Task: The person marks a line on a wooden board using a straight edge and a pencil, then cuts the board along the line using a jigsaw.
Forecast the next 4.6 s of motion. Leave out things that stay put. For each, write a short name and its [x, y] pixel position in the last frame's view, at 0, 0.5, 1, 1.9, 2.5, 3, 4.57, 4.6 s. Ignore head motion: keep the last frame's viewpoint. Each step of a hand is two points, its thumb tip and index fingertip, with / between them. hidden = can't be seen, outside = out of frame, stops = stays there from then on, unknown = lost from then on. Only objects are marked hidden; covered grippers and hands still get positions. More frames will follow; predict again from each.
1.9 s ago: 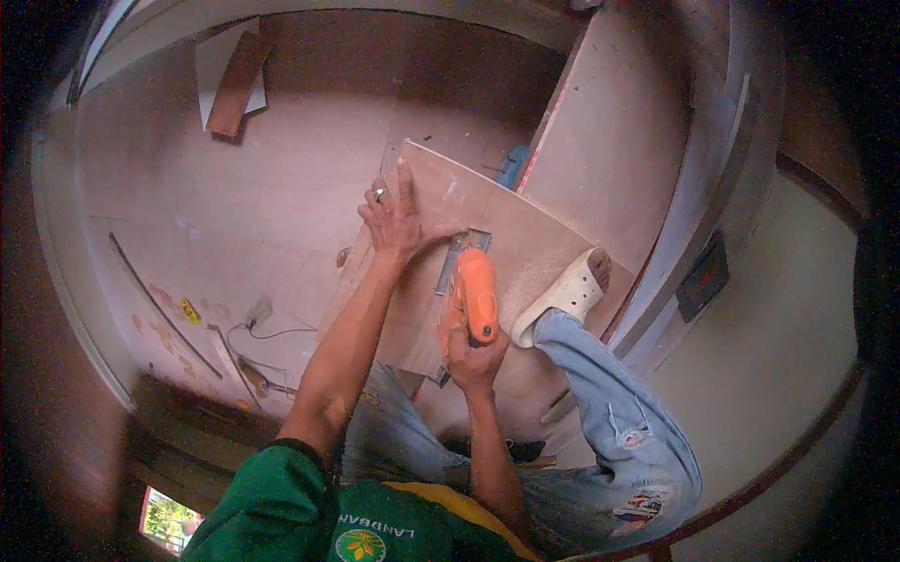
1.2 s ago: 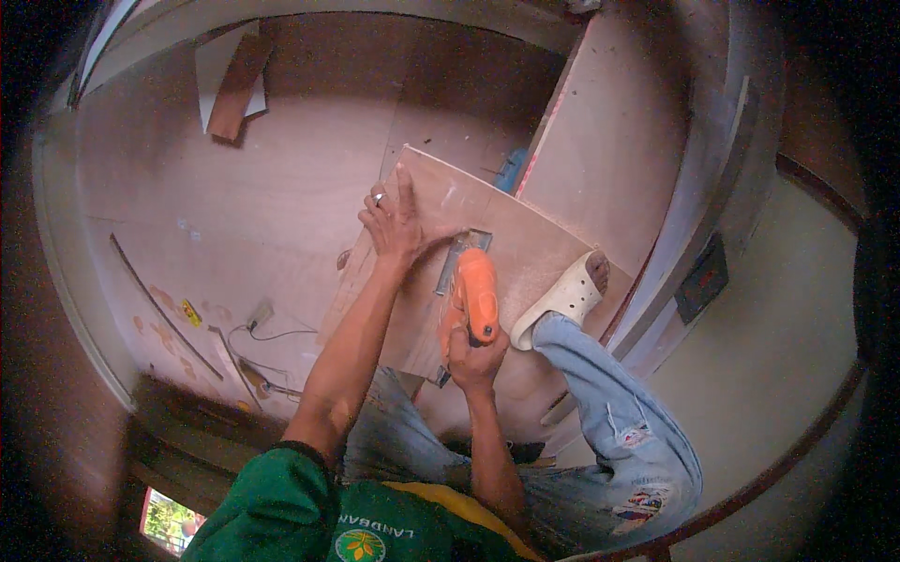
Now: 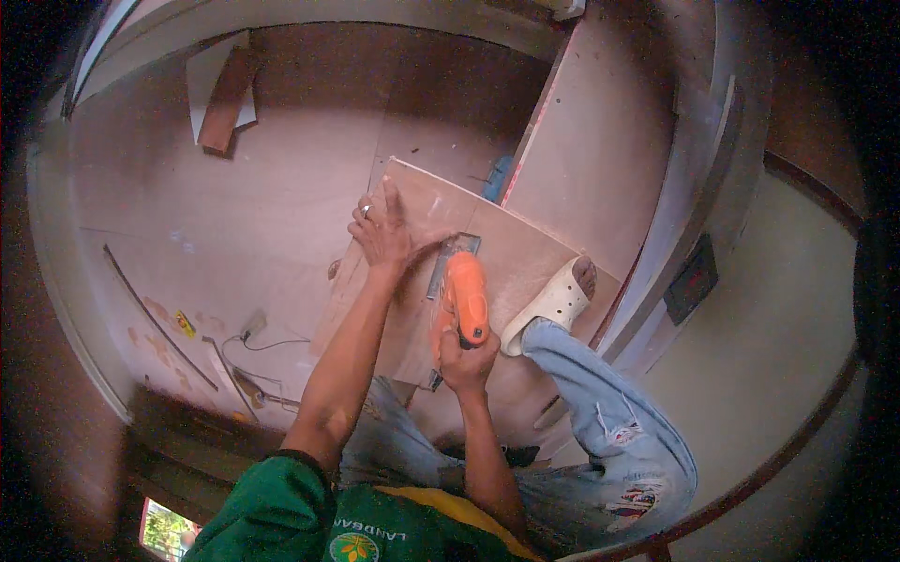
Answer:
left hand: [448, 232]/[386, 173] [449, 232]/[387, 174] [448, 230]/[386, 175] [450, 229]/[384, 178] [452, 228]/[388, 178] [451, 227]/[385, 181] [453, 221]/[369, 187] [453, 221]/[369, 187]

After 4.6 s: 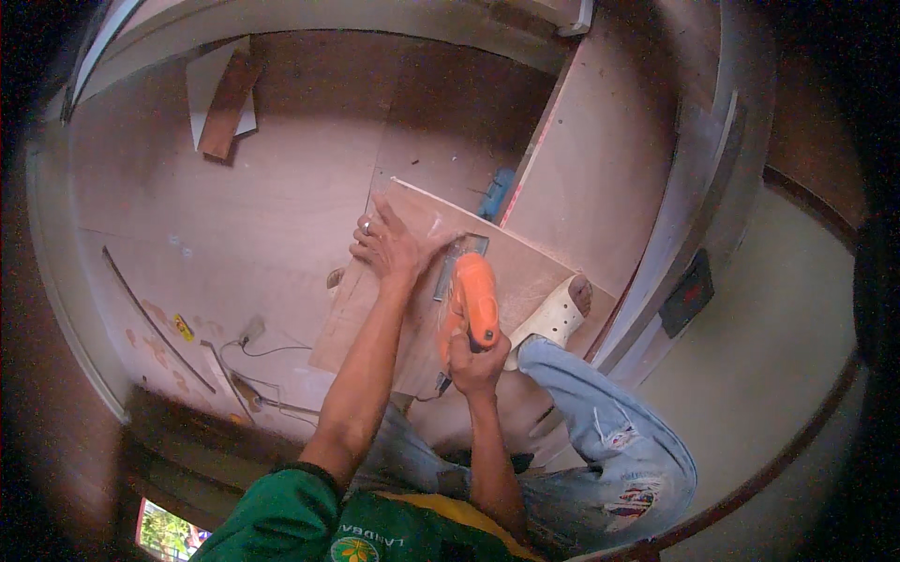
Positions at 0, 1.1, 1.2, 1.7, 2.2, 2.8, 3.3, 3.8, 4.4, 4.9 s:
orange jigsaw: [472, 301] [477, 298] [475, 297] [478, 297] [479, 295] [482, 294] stops
left hand: [455, 231]/[372, 191] [452, 222]/[386, 172] [454, 210]/[427, 154] [432, 208]/[436, 199] [436, 212]/[435, 201] [441, 213]/[438, 200] [439, 212]/[438, 202] [456, 216]/[435, 207] [462, 215]/[434, 209] [464, 214]/[431, 213]
right hand: [454, 330]/[468, 326] [462, 326]/[481, 324] [456, 324]/[477, 321] [458, 328]/[471, 325] [462, 326]/[475, 321] [466, 327]/[473, 322] [468, 322]/[482, 317] [470, 320]/[496, 313] [469, 319]/[485, 314] [471, 321]/[501, 316]

